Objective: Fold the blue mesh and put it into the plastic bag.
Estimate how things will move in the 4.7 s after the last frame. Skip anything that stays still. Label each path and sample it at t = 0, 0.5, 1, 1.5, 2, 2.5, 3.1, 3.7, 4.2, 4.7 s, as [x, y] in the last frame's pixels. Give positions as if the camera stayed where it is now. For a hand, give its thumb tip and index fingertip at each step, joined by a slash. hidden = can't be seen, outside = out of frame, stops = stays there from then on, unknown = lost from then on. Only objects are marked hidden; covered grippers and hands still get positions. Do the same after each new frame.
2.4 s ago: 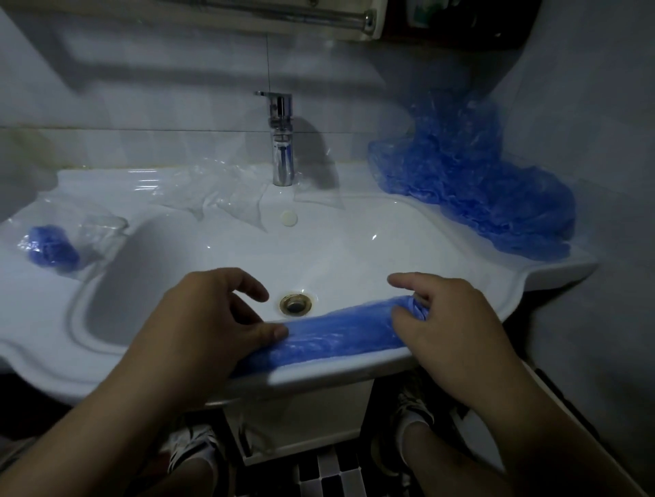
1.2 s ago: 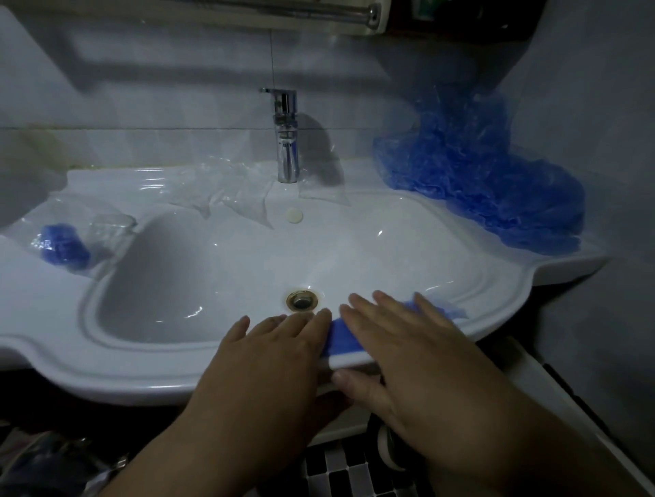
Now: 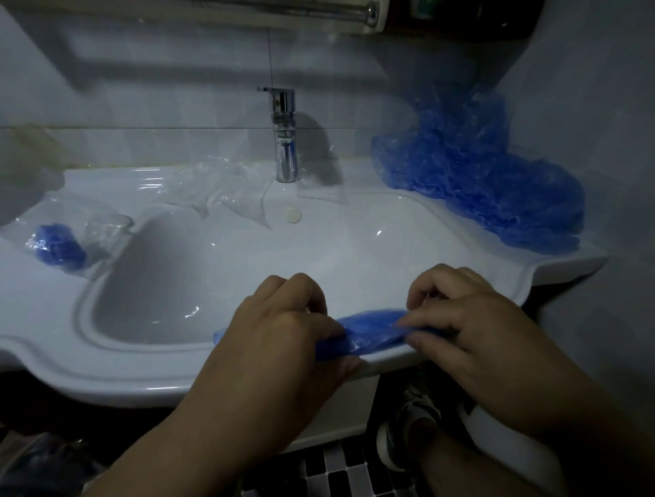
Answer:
blue plastic mesh cover: [350, 334] [343, 331] [327, 335] [366, 329] [336, 334] [345, 329] [349, 381] [353, 344] [351, 352] [350, 328]
left hand: [359, 368]/[348, 344] [316, 319]/[305, 320] [251, 329]/[246, 306] [371, 425]/[371, 300] [329, 431]/[322, 300] [327, 325]/[331, 316] [353, 365]/[386, 328] [324, 463]/[341, 410] [349, 375]/[358, 355] [352, 334]/[361, 359]
right hand: [398, 334]/[391, 337] [398, 308]/[381, 299] [389, 316]/[377, 309] [370, 308]/[351, 279] [355, 360]/[351, 292] [374, 310]/[352, 300] [371, 314]/[346, 300] [363, 391]/[387, 411] [361, 470]/[353, 399] [353, 367]/[351, 350]

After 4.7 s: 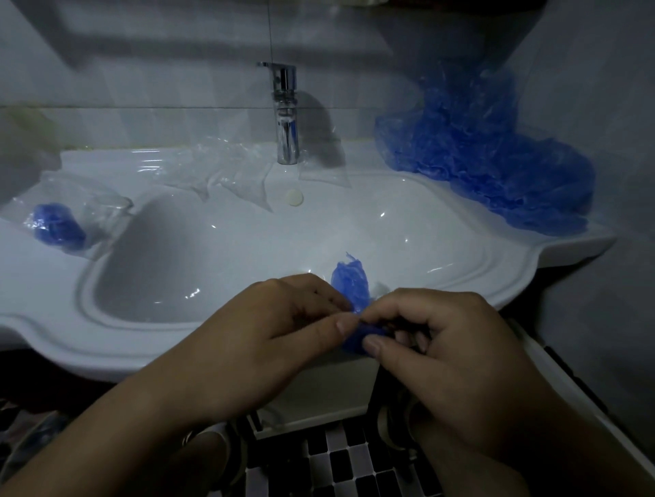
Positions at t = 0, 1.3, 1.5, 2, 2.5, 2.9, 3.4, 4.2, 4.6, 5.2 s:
blue plastic mesh cover: [354, 305] [352, 306] [350, 304] [353, 309] [346, 310] [347, 319] [336, 312] [334, 273] [320, 272] [303, 246]
left hand: [356, 310]/[365, 336] [345, 306]/[344, 319] [339, 303]/[333, 317] [335, 312]/[351, 319] [352, 311]/[335, 314] [365, 341]/[347, 320] [339, 281]/[312, 311] [352, 284]/[351, 274] [335, 295]/[327, 249] [196, 207]/[160, 153]
right hand: [357, 343]/[356, 327] [354, 318]/[360, 315] [347, 335]/[347, 305] [363, 323]/[352, 329] [350, 315]/[347, 314] [360, 328]/[344, 321] [333, 293]/[346, 295] [349, 269]/[337, 264] [335, 273]/[324, 279] [307, 243]/[314, 241]

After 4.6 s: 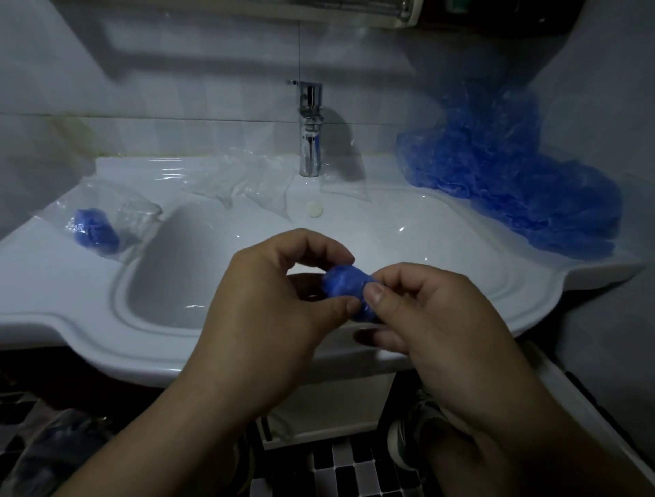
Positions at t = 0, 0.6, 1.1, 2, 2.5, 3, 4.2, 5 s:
blue plastic mesh cover: [349, 288] [331, 261] [379, 236] [354, 265] [334, 295] [327, 280] hidden hidden
clear plastic bag with blue contents: [102, 220] [102, 220] [216, 202] [323, 274] [330, 287] [321, 272] [57, 237] hidden
left hand: [363, 311]/[359, 266] [227, 218]/[195, 166] [234, 242]/[217, 164] [345, 319]/[350, 250] [369, 321]/[367, 271] [342, 270]/[357, 256] [190, 225]/[143, 177] [415, 247]/[392, 206]
right hand: [363, 289]/[353, 295] [333, 257]/[341, 256] [385, 231]/[396, 230] [366, 277]/[367, 269] [353, 300]/[337, 303] [399, 289]/[338, 252] [286, 292]/[286, 246] [563, 226]/[565, 231]

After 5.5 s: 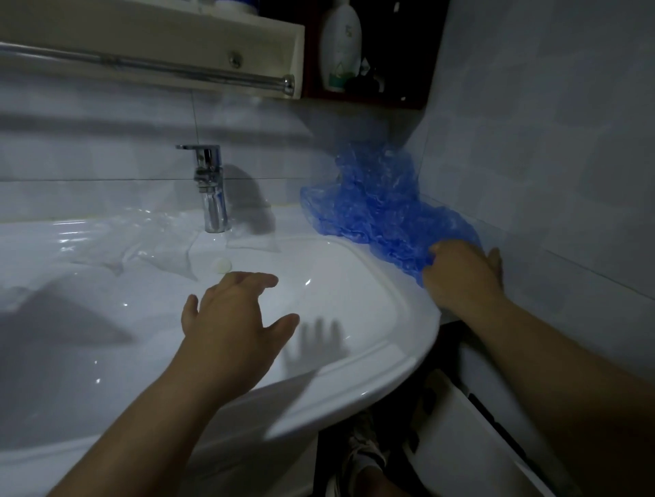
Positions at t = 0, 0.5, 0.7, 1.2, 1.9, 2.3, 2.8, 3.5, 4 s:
blue plastic mesh cover: [448, 238] [350, 285] [307, 334] [242, 380] [311, 326] [297, 388] [247, 448] [249, 389] [274, 390]
left hand: [296, 306]/[279, 270] [275, 293]/[232, 257] [222, 282]/[278, 327] [208, 319]/[206, 259] [206, 389]/[207, 346] [234, 428]/[242, 328] outside/[191, 481] [170, 381]/[183, 346] [212, 371]/[217, 313]
right hand: [436, 264]/[440, 261] [378, 260]/[370, 224] [355, 312]/[352, 256] [289, 351]/[269, 373] [361, 304]/[340, 312] [335, 333]/[321, 339] [341, 432]/[288, 393] [314, 342]/[316, 297] [322, 341]/[308, 313]

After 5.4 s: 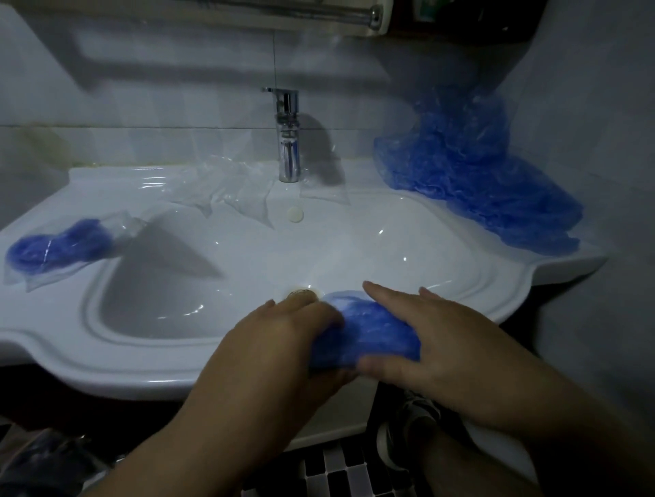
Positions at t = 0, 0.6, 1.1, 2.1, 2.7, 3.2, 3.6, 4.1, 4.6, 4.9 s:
blue plastic mesh cover: [358, 331] [350, 325] [323, 327] [338, 335] [358, 333] [339, 328] [330, 331] [371, 326] [326, 331] [331, 330]
left hand: [366, 371]/[351, 325] [308, 336]/[309, 324] [266, 318]/[257, 271] [349, 393]/[321, 337] [332, 395]/[335, 358] [296, 308]/[297, 316] [289, 306]/[282, 296] [380, 388]/[367, 318] [359, 418]/[350, 337] [333, 398]/[317, 291]
right hand: [355, 363]/[354, 275] [402, 321]/[384, 304] [387, 285]/[373, 276] [340, 360]/[333, 289] [382, 360]/[360, 298] [391, 302]/[374, 309] [385, 303]/[377, 312] [380, 303]/[372, 310] [338, 370]/[330, 291] [345, 384]/[335, 296]

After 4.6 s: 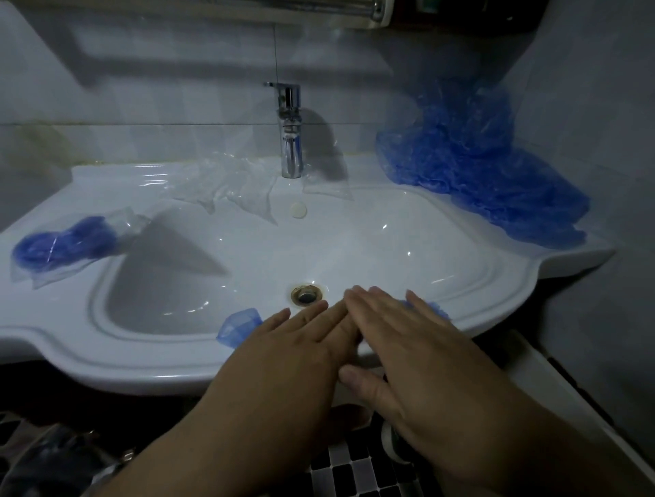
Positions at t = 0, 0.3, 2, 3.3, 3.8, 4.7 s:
blue plastic mesh cover: [333, 326] [337, 325] [321, 355] [338, 335] [336, 325] [335, 313]
left hand: [366, 412]/[356, 331] [340, 392]/[322, 286] [320, 330]/[332, 330] [351, 357]/[343, 342] [339, 344]/[338, 346] [334, 339]/[332, 353]
right hand: [346, 363]/[336, 286] [353, 377]/[341, 291] [375, 315]/[358, 300] [333, 377]/[375, 369] [348, 365]/[349, 366] [345, 349]/[344, 358]

